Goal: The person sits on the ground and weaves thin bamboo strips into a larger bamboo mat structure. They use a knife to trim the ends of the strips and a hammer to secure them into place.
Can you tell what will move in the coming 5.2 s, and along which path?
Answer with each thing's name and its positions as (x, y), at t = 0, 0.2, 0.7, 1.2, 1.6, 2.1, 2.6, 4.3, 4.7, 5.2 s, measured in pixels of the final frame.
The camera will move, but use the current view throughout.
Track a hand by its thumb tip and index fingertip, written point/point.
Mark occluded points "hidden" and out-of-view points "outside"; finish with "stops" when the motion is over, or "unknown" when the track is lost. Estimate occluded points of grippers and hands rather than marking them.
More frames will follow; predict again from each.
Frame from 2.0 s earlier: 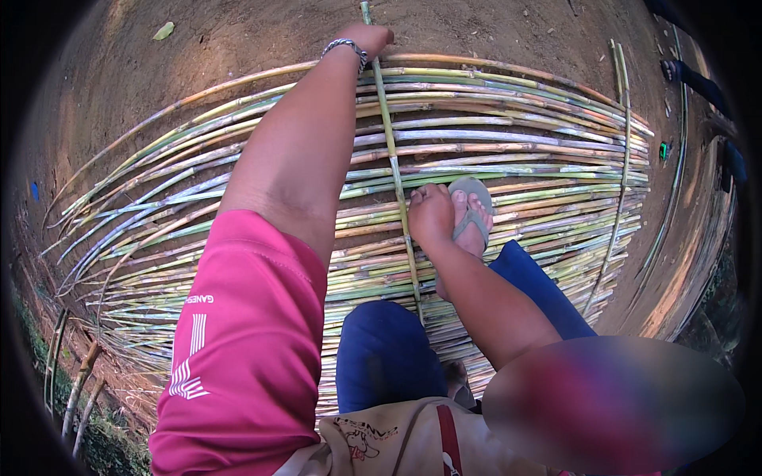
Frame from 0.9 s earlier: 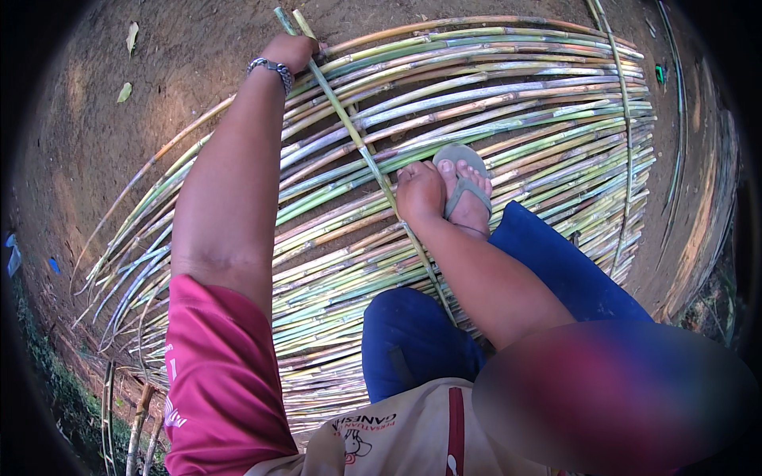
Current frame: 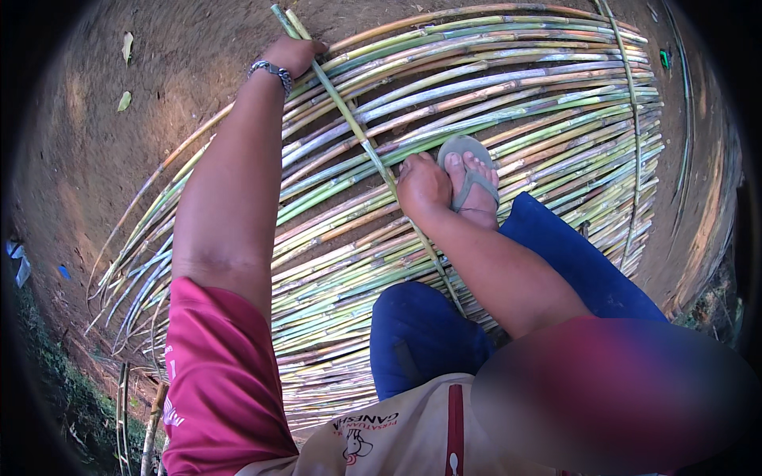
left hand: (321, 47)/(309, 54) (320, 48)/(307, 54) (323, 47)/(307, 54) (325, 46)/(309, 49) (319, 49)/(311, 49) (319, 48)/(310, 49) (314, 57)/(284, 48) (390, 173)/(386, 175) stops
right hand: (405, 166)/(406, 172) (403, 166)/(404, 173) (412, 176)/(410, 174) (411, 168)/(414, 173) (413, 165)/(412, 169) (411, 172)/(407, 173) (426, 166)/(419, 166) (430, 165)/(417, 163) (430, 165)/(425, 165) (428, 166)/(425, 167)

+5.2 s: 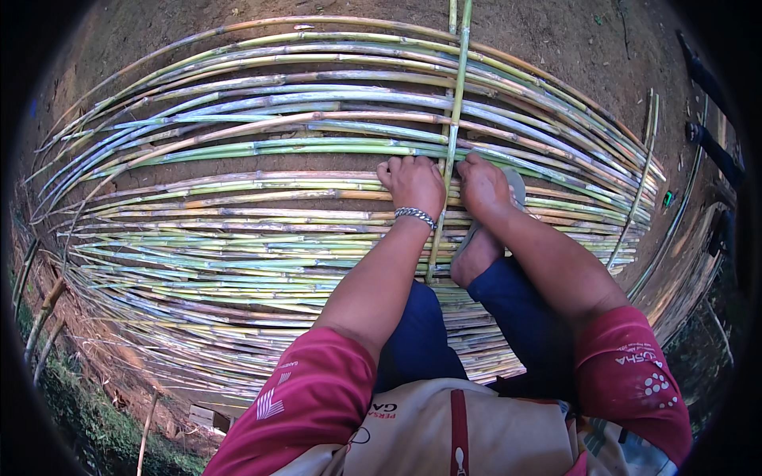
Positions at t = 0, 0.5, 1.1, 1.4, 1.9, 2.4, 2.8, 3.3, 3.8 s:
left hand: (432, 167)/(426, 169) (428, 167)/(424, 169) (432, 168)/(425, 173) (430, 168)/(423, 174) (423, 173)/(415, 180) (427, 179)/(419, 178) (426, 172)/(428, 165) (428, 175)/(431, 171) (429, 181)/(428, 179)

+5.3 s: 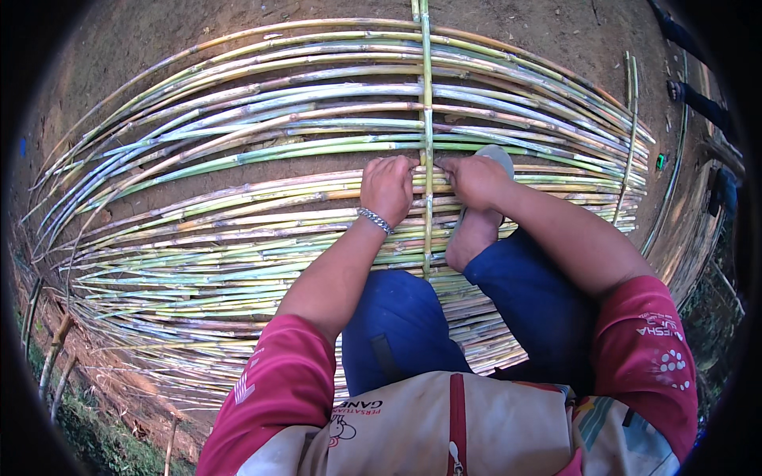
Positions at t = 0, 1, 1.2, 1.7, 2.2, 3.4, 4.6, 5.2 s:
thin metal tie wire: (431, 165) (438, 174) (435, 179) (434, 194) (436, 198) (430, 177) (435, 164) (432, 176)
left hand: (408, 171)/(411, 168) (414, 177)/(416, 175) (413, 177)/(416, 175) (423, 183)/(425, 178) (430, 196)/(435, 183) (423, 181)/(424, 177) (431, 163)/(432, 158) (431, 185)/(430, 177)
right hand: (456, 177)/(441, 165) (459, 189)/(453, 184) (455, 197)/(451, 195) (448, 213)/(445, 210) (442, 224)/(438, 215) (436, 179)/(440, 177) stops

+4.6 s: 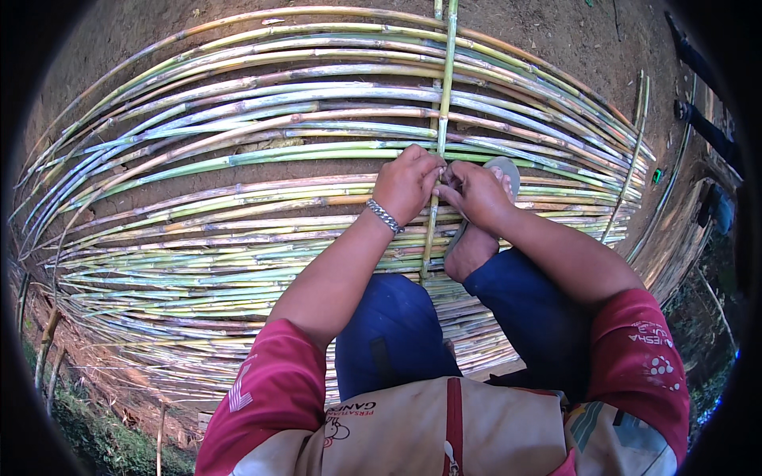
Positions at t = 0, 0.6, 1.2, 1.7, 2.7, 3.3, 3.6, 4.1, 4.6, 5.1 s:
thin metal tie wire: (442, 173) (436, 185) (459, 215) (469, 220) (446, 179) (482, 204) (503, 235) (479, 137) (444, 175) (536, 158)
left hand: (438, 172)/(439, 166) (436, 194)/(435, 185) (504, 223)/(509, 218) (536, 243)/(547, 238) (425, 201)/(429, 159) (441, 202)/(452, 139) (440, 202)/(450, 139) unknown
right hand: (439, 186)/(452, 185) (438, 181)/(448, 185) (437, 179)/(452, 182) (437, 179)/(452, 183) (451, 175)/(440, 189) (442, 190)/(448, 173) (443, 190)/(450, 171) (445, 182)/(453, 176) (436, 181)/(445, 183) (582, 201)/(586, 187)

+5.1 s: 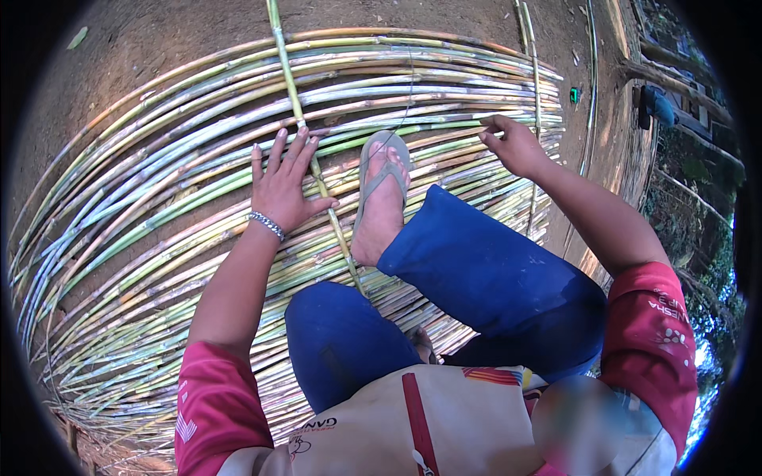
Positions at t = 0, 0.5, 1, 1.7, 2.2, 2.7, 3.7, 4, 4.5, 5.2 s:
metal pincers with dark handles: hidden (480, 248) (466, 232) (416, 180) (372, 171) (363, 174) (358, 174) (365, 172) (366, 149) (364, 131)
left hand: (334, 205)/(316, 136) (321, 211)/(299, 140) (303, 195)/(318, 145) (341, 107)/(338, 72) (343, 103)/(339, 71) (339, 99)/(339, 73) (338, 100)/(339, 76) (344, 104)/(340, 75) (346, 99)/(339, 72) (332, 162)/(303, 122)
right hand: (483, 143)/(486, 129) (467, 269)/(480, 268) (492, 266)/(500, 259) (474, 199)/(449, 183) (431, 196)/(413, 173) (418, 192)/(391, 172) (409, 192)/(393, 174) (414, 191)/(397, 173) (400, 124)/(386, 114) (376, 100)/(368, 101)

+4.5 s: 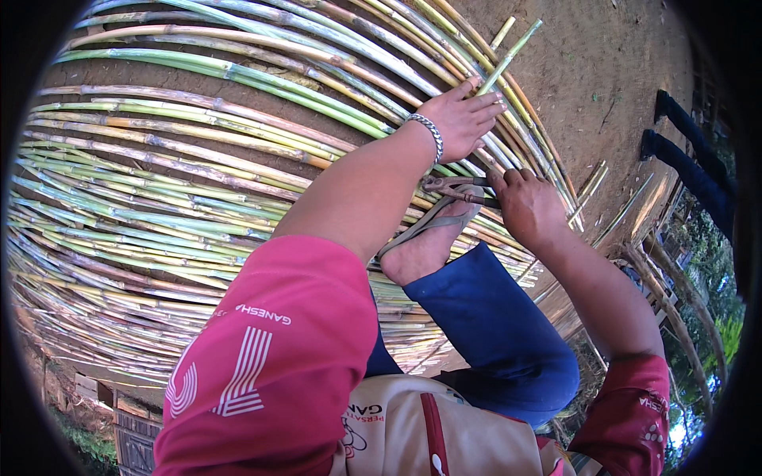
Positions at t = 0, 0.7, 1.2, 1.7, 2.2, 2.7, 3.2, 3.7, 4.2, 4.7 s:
metal pincers with dark handles: (464, 189) (465, 171) (456, 236) (471, 234) (483, 217) (481, 215) (485, 212) (481, 226) (429, 238) (413, 242)
left hand: (482, 141)/(491, 116) (439, 178)/(453, 130) (418, 199)/(421, 148) (457, 196)/(467, 198) (464, 187)/(475, 190) (467, 185)/(474, 189) (474, 185)/(482, 193) (472, 191)/(477, 202) (443, 223)/(441, 224) (435, 225)/(431, 230)
right hand: (508, 198)/(500, 179) (496, 161)/(487, 154) (462, 248)/(446, 248) (484, 259)/(476, 240) (514, 259)/(511, 245) (508, 249)/(507, 240) (510, 239)/(503, 205) (488, 254)/(482, 253) (415, 274)/(410, 276) (405, 299)/(406, 280)

